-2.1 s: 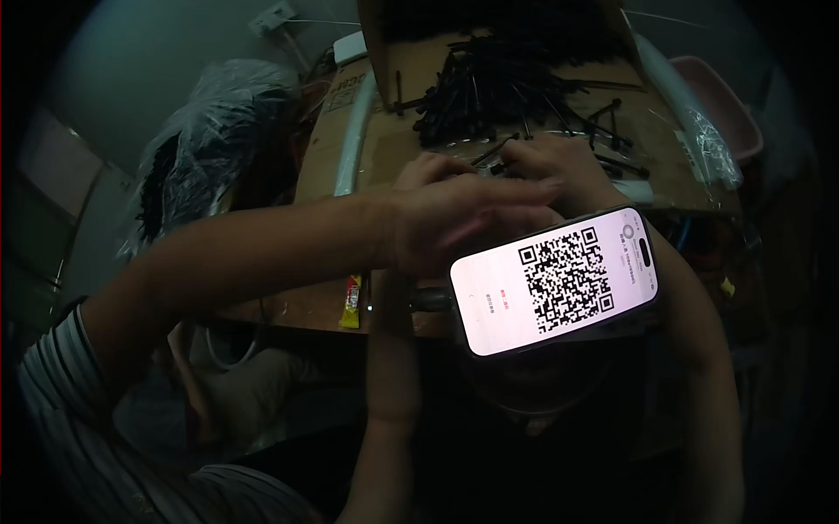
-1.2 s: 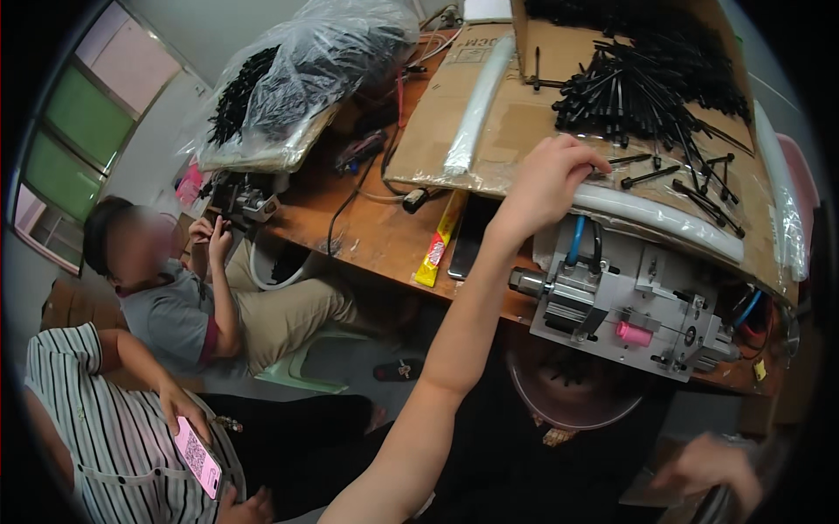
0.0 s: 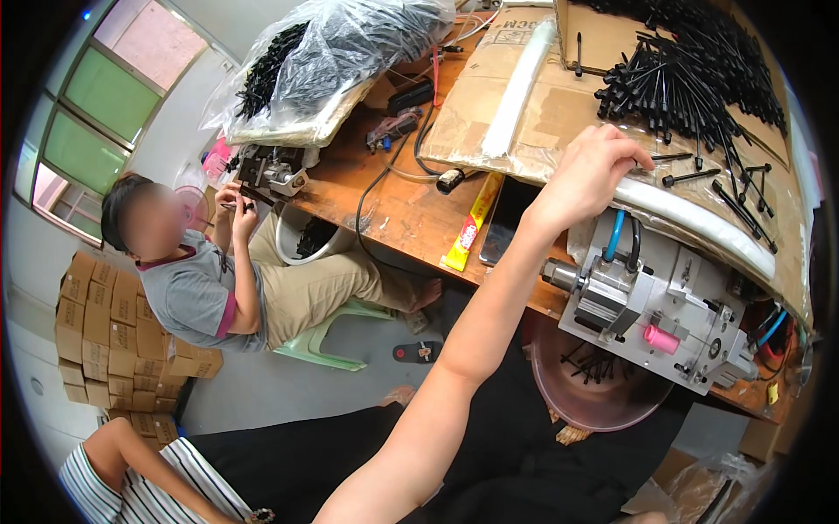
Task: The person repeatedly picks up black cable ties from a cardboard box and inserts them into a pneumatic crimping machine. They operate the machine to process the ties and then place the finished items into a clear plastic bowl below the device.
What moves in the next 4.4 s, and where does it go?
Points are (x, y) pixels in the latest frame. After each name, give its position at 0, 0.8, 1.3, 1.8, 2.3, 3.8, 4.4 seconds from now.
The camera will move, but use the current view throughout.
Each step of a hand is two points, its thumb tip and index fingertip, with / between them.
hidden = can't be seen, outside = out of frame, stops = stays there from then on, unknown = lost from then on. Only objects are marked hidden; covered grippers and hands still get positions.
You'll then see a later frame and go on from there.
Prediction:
black plastic tie with round head: (670, 157) (670, 157) (670, 157) (670, 157) (673, 160) (669, 164) (681, 322)
black plastic tie with round head: hidden hidden hidden (759, 195) (749, 177) (806, 203) hidden
left hand: (628, 164)/(644, 164) (621, 163)/(638, 165) (613, 161)/(629, 159) (622, 173)/(633, 171) (621, 172)/(633, 172) (609, 182)/(626, 164) (635, 384)/(664, 343)
right hand: outside outside/(614, 522) (607, 515)/(609, 504) (717, 421)/(720, 404) (760, 198)/(766, 195) (798, 222)/(797, 210) unknown

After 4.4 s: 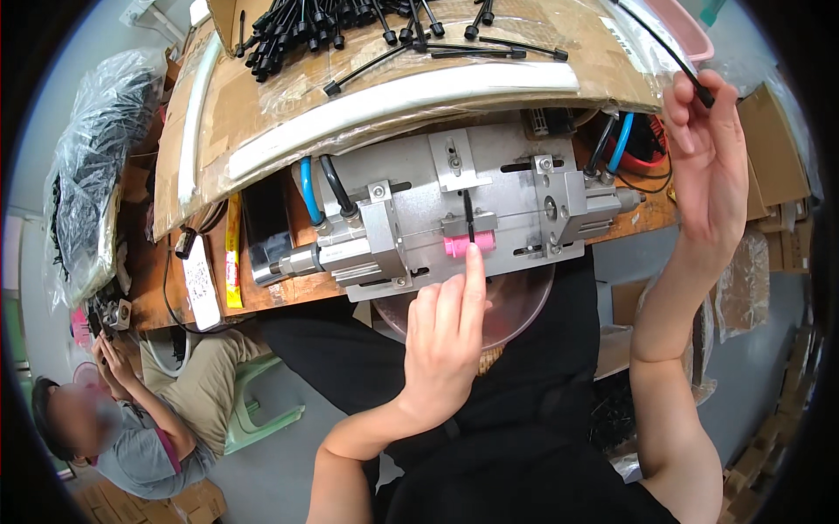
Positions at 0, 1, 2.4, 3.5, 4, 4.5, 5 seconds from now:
black plastic tie with round head: (662, 46) (533, 217) hidden hidden hidden hidden hidden
black plastic tie with round head: hidden hidden hidden (351, 31) (471, 216) (467, 219) (462, 308)
black plastic tie with round head: hidden hidden hidden hidden (660, 57) (571, 232) (474, 235)
left hand: (479, 301)/(472, 246) (474, 296)/(472, 227) (330, 63)/(338, 46) (365, 89)/(362, 62) (472, 301)/(478, 242) (464, 306)/(470, 239) (434, 328)/(434, 258)
right hand: (734, 99)/(692, 68) (529, 285)/(535, 228) (539, 23)/(534, 14) outside (699, 125)/(673, 77) (557, 256)/(574, 209) (486, 297)/(477, 243)

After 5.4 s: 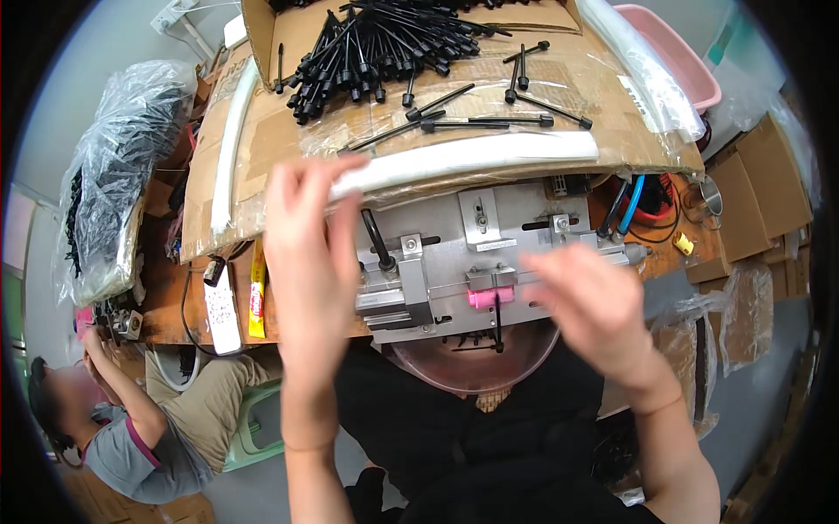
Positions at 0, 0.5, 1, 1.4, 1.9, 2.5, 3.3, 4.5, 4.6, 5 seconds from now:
black plastic tie with round head: (387, 135) (388, 128) (402, 180) (492, 271) (498, 301) hidden hidden hidden hidden hidden
black plastic tie with round head: (440, 101) (440, 101) (440, 101) (440, 101) (440, 101) (406, 98) (389, 123) (450, 124) (450, 124) hidden
black plastic tie with round head: hidden hidden hidden hidden hidden hidden hidden hidden (572, 13) (666, 54)
black plastic tie with round head: hidden hidden hidden hidden hidden hidden hidden (495, 89) (495, 89) (508, 104)
left hand: (357, 209)/(367, 167) (333, 162)/(341, 150) (397, 296)/(410, 218) (487, 343)/(495, 290) (453, 298)/(487, 232) (399, 107)/(403, 90) (350, 152)/(359, 137) (427, 81)/(445, 71) (460, 73)/(479, 65) (503, 113)/(507, 94)
right hand: (531, 292)/(529, 252) (463, 73)/(455, 72) (470, 86)/(465, 76) (534, 64)/(534, 60) (472, 108)/(465, 96) (566, 84)/(556, 74) (508, 72)/(506, 64) (537, 34)/(533, 26) (575, 34)/(569, 29) (641, 69)/(630, 59)

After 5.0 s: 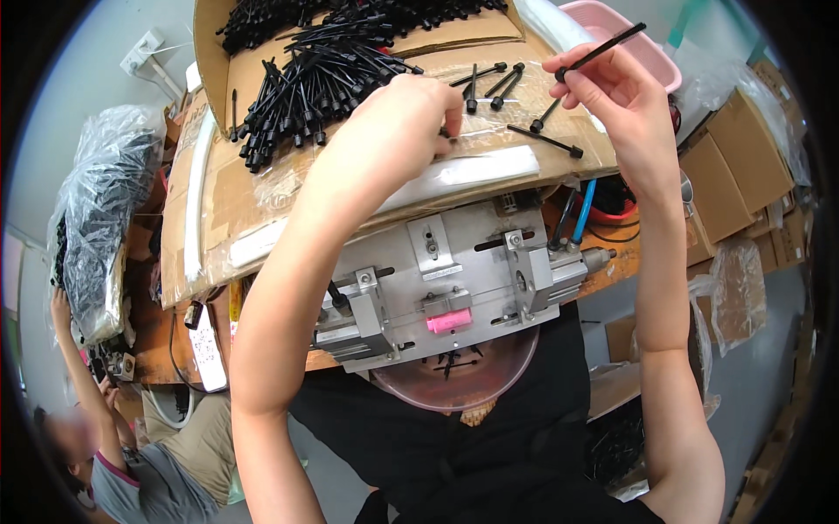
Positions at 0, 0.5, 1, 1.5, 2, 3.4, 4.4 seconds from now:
black plastic tie with round head: (600, 50) (608, 48) (640, 81) (618, 136) (510, 312) hidden hidden
black plastic tie with round head: (444, 131) (382, 49) (348, 214) (447, 290) (446, 291) hidden hidden
left hand: (443, 140)/(444, 121) (374, 104)/(384, 85) (377, 264)/(349, 189) (452, 365)/(451, 310) (450, 373)/(447, 314) outside outside
right hand: (574, 72)/(563, 63) (627, 78)/(609, 57) (664, 130)/(643, 93) (632, 194)/(624, 163) (507, 339)/(509, 292) (477, 399)/(480, 395) (461, 407)/(460, 404)

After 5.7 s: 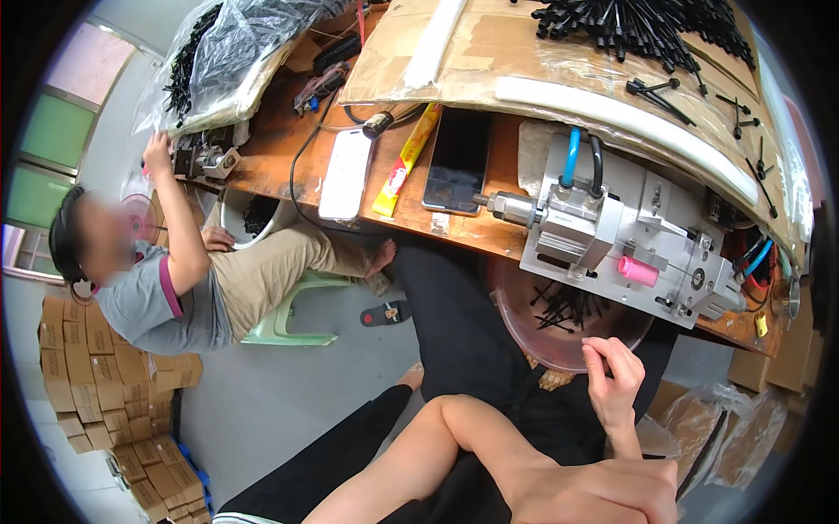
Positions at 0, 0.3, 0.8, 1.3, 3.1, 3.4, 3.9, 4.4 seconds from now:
left hand: outside outside outside outside (624, 415)/(643, 402) (636, 242)/(655, 235) (601, 192)/(613, 189) (664, 85)/(656, 72)
right hand: (584, 349)/(590, 346) (577, 346)/(583, 343) (557, 343)/(562, 338) (557, 345)/(558, 341) unknown

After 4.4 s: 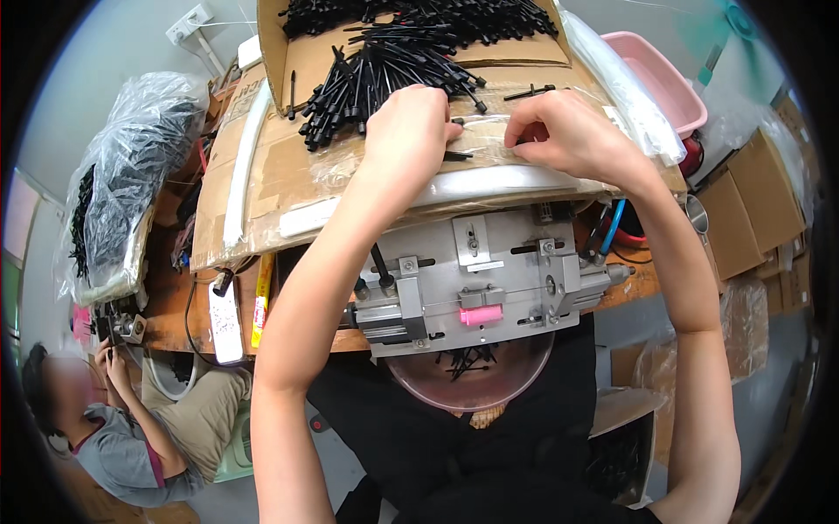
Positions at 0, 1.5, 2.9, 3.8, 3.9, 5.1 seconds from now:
left hand: (447, 124)/(437, 116) (504, 399)/(527, 350) (375, 169)/(377, 161) (379, 173)/(383, 162) stops
right hand: (524, 147)/(515, 139) (534, 307)/(527, 306) (550, 138)/(554, 128) (615, 158)/(626, 145) (586, 138)/(594, 129) (493, 95)/(497, 76)

